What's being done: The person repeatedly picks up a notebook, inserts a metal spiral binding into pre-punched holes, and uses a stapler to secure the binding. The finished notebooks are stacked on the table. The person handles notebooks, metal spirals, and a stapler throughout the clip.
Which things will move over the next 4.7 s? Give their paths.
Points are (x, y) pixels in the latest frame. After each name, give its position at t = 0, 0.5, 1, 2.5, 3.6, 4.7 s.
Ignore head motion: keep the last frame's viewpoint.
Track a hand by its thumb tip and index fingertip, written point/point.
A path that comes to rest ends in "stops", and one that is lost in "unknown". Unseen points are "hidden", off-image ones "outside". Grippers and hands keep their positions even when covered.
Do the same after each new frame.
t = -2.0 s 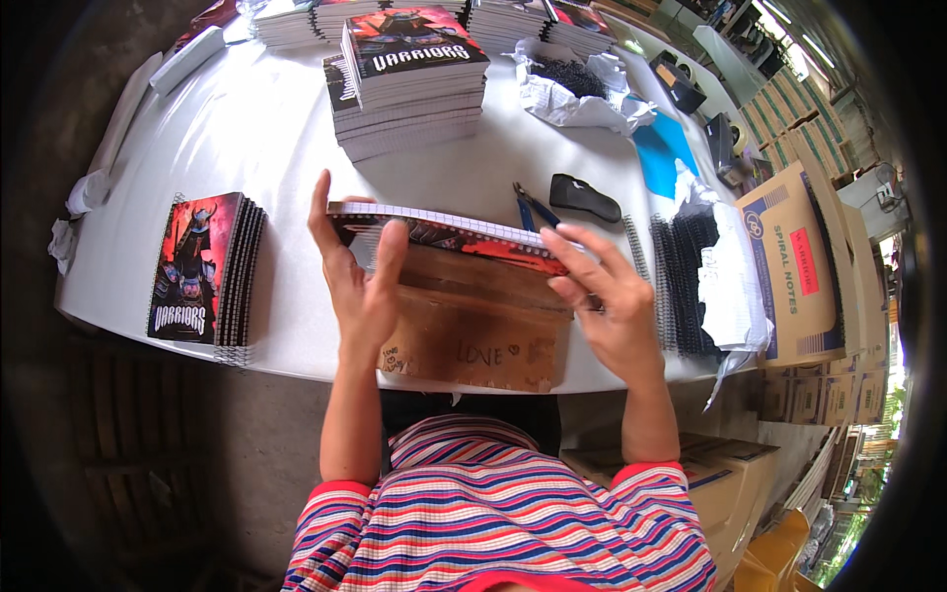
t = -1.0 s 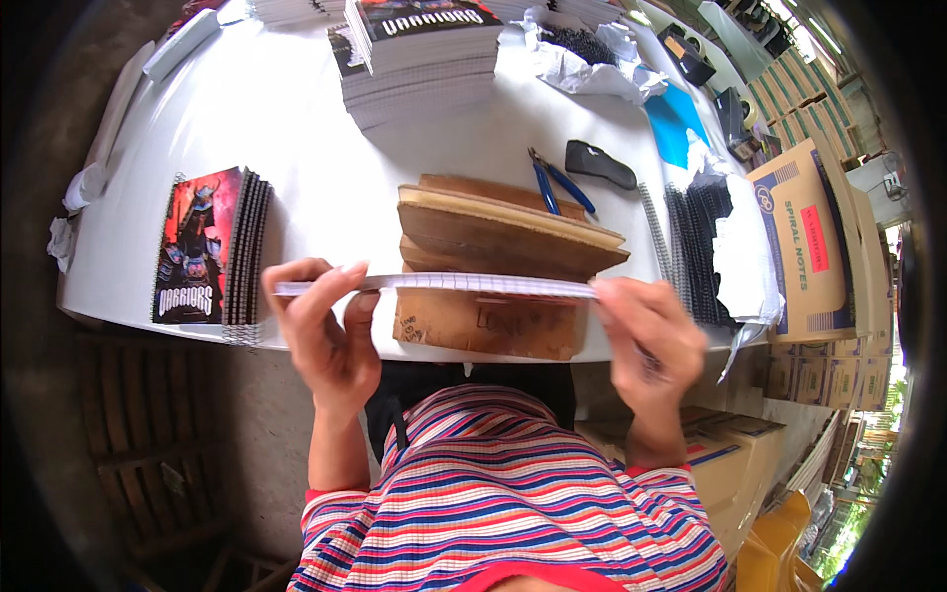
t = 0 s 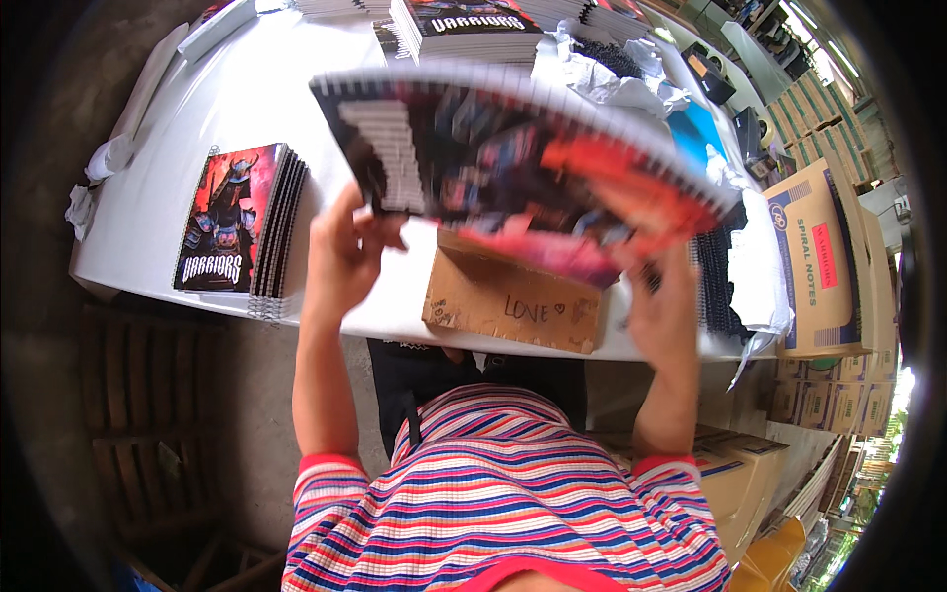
Warriors notebook: (511, 170) (495, 191) (507, 176) (492, 191) (482, 187) (507, 188)
metal spiral coil: hidden hidden (682, 288) (665, 249) (661, 235) (575, 192)
black stapler-like tool: (629, 165) (629, 165) (629, 165) (629, 165) (685, 233) (566, 165)
wooden stand marked LOVE: (513, 293) (513, 293) (513, 293) (537, 269) (523, 270) (524, 272)
left hand: (394, 220)/(389, 174) (412, 235)/(412, 214) (592, 228)/(574, 156) (579, 225)/(561, 199) (595, 229)/(557, 157) (503, 189)/(422, 144)
right hand: (623, 267)/(634, 224) (644, 200)/(655, 158) (645, 197)/(626, 168) (659, 158)/(644, 149) (615, 193)/(612, 190) (549, 165)/(525, 146)

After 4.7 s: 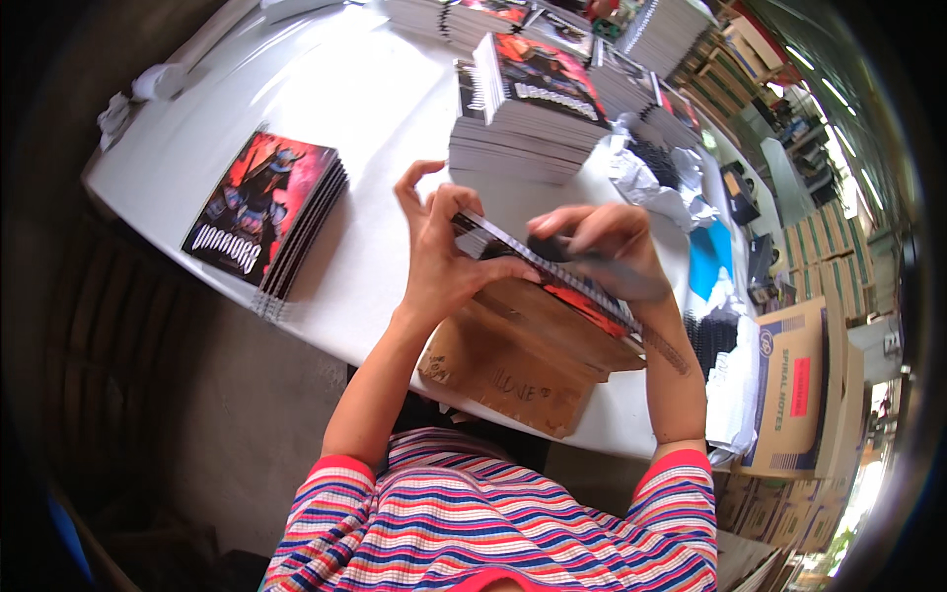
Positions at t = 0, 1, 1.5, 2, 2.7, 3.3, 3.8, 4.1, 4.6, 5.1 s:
Warriors notebook: (540, 274) (542, 249) (510, 268) (523, 277) (486, 321) (286, 239) (170, 108) (161, 131) (250, 204) (258, 205)
metal spiral coil: (599, 296) (584, 271) (402, 300) (430, 296) (324, 281) (243, 270) (117, 163) (109, 193) (289, 232) (295, 228)
black stapler-like tool: (599, 269) (636, 263) stops
left hand: (535, 272)/(477, 209) (416, 148)/(406, 154) (360, 146)/(405, 121) (358, 209)/(408, 173) (345, 228)/(361, 215) (146, 305)/(153, 278) (90, 326)/(87, 251) (187, 330)/(112, 235) (256, 279)/(261, 238) (190, 232)/(194, 219)
right hand: (583, 265)/(571, 245) (652, 254)/(655, 214) (570, 285)/(577, 239) (585, 292)/(602, 262) (576, 356)/(585, 333) (379, 195)/(348, 173) (202, 58)/(221, 18) (217, 82)/(235, 52) (288, 201)/(330, 148) (305, 161)/(325, 145)

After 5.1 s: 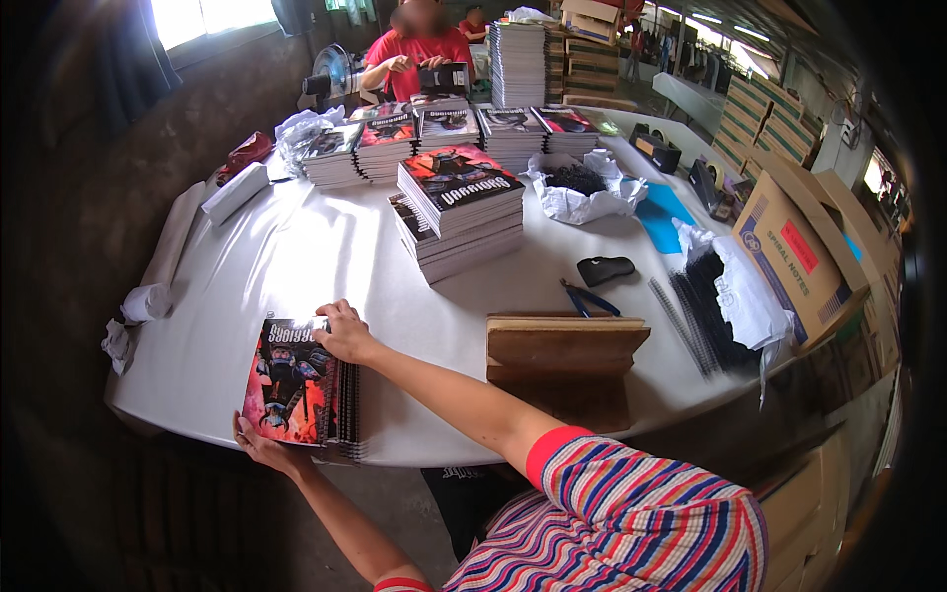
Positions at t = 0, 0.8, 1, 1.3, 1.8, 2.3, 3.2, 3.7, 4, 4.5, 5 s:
Warriors notebook: (459, 176) (459, 176) (459, 176) (459, 176) (459, 165) (565, 175) (540, 346) (537, 252) (529, 280) (548, 317) (513, 328)
metal spiral coil: hidden hidden hidden hidden hidden hidden hidden hidden hidden (664, 299) (722, 288)
left hand: (245, 419)/(242, 409) (241, 431)/(240, 421) (259, 415)/(242, 404) (419, 276)/(394, 242) (460, 242)/(431, 212) (509, 298)/(456, 259) (454, 397)/(445, 374) (464, 324)/(456, 304) (458, 342)/(448, 323) (495, 344)/(449, 318) (619, 317)/(606, 312)
right hand: (315, 330)/(323, 312) (504, 207)/(484, 183) (644, 218)/(636, 209) (512, 162)/(517, 179) (483, 178)/(509, 143) (592, 282)/(608, 248) (602, 378)/(614, 349) (605, 281)/(615, 253) (605, 301)/(606, 276) (665, 304)/(665, 299) (679, 256)/(669, 233)

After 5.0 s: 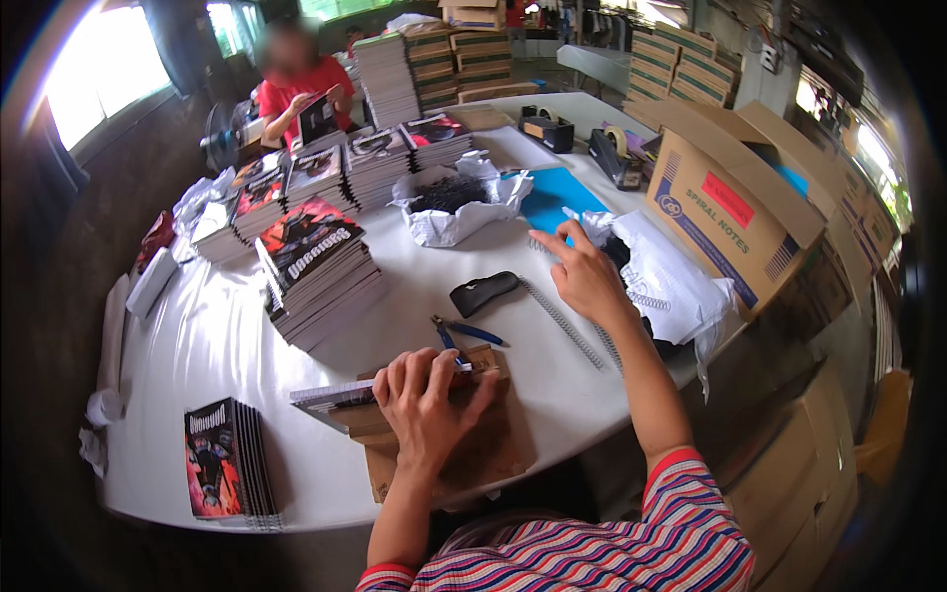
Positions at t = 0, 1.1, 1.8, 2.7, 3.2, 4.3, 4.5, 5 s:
Warriors notebook: (370, 394) (392, 384) (391, 384) (392, 385) (401, 388) (390, 409) stops
metal spiral coil: (621, 290) (478, 357) (475, 347) (506, 375) (514, 361) (495, 401) stops
black stapler-like tool: (484, 292) (484, 292) (484, 292) (484, 292) (484, 292) (482, 286) (503, 268) (494, 385)
wooden stand marked LOVE: (451, 425) (423, 439) (422, 438) (424, 438) (422, 432) (416, 438) (408, 444) (406, 452)
left hand: (473, 367)/(454, 367) (480, 364)/(461, 364) (482, 364)/(456, 364) (484, 367)/(458, 367) (448, 388)/(420, 372) (461, 412)/(411, 398) stops
right hand: (557, 265)/(540, 241) (494, 343)/(480, 344) (490, 336)/(480, 344) (492, 348)/(480, 357) (498, 375)/(491, 352) (508, 277)/(492, 270) (501, 291)/(491, 282) (473, 368)/(465, 365)

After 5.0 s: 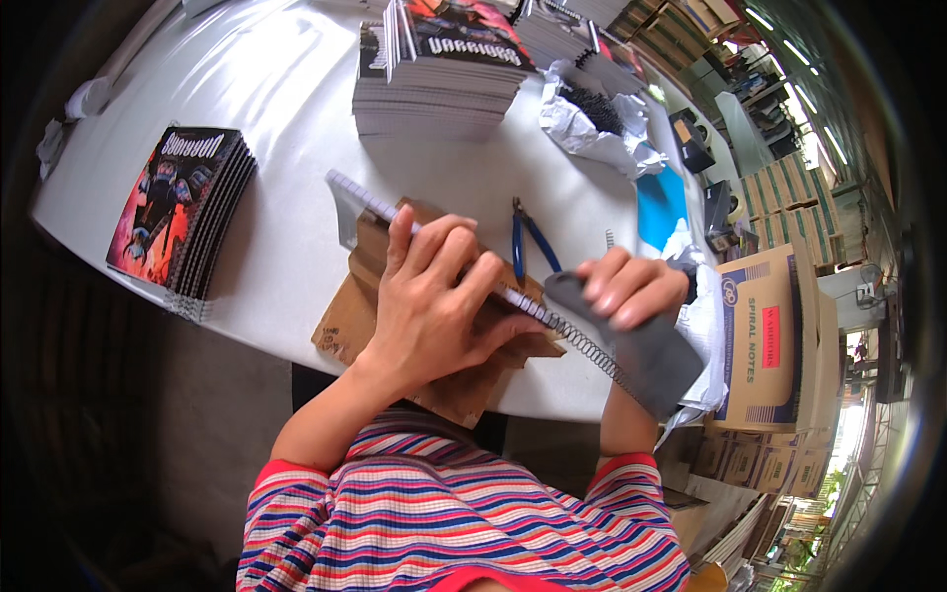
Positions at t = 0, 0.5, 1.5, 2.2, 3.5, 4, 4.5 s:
Warriors notebook: (436, 252) (445, 246) (448, 246) (450, 248) (343, 278) (261, 311) (78, 300)
metal spiral coil: (584, 343) (579, 325) (533, 285) (496, 263) (280, 284) (237, 295) (108, 312)
black stapler-like tool: (629, 340) (539, 268) (535, 212) (404, 200) hidden hidden hidden
wooden stand marked LOVE: (429, 323) (451, 337) (441, 329) (431, 330) (273, 435) stops
left hand: (525, 318)/(489, 267) (475, 272)/(419, 207) (450, 246)/(384, 175) (445, 243)/(357, 150) (225, 183)/(245, 177) (184, 221)/(207, 201) (80, 293)/(71, 262)
right hand: (584, 293)/(581, 284) (553, 270)/(541, 255) (506, 197)/(483, 170) (444, 177)/(404, 153) (434, 241)/(446, 204) (430, 271)/(360, 227) (207, 184)/(183, 147)

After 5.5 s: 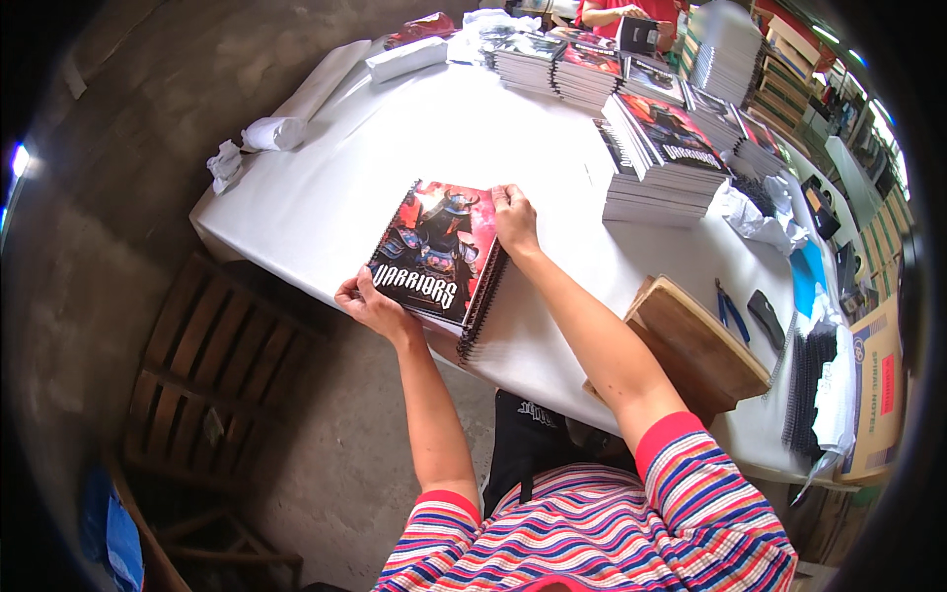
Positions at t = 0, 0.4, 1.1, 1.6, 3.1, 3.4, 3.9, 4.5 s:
Warriors notebook: (669, 130) (679, 139) (749, 129) (687, 367) (737, 300) (699, 294) (696, 296) (697, 321)
metal spiral coil: hidden hidden hidden (805, 347) (788, 376) (795, 343) (779, 346) (786, 390)
wooden stand marked LOVE: (684, 355) (684, 355) (689, 357) (711, 360) (711, 360) (688, 367) (683, 365) (680, 381)
left hand: (361, 274)/(352, 276) (339, 298)/(320, 292) (676, 445)/(703, 398) (629, 359)/(630, 349) (724, 313)/(726, 256) (761, 338)/(758, 317) (759, 347)/(762, 314) (740, 374)/(729, 343)
right hand: (495, 187)/(494, 196) (597, 89)/(606, 82) (799, 171)/(794, 172) (736, 392)/(759, 358) (802, 306)/(803, 283) (787, 343)/(788, 318) (780, 343)/(769, 328) (785, 331)/(778, 319)

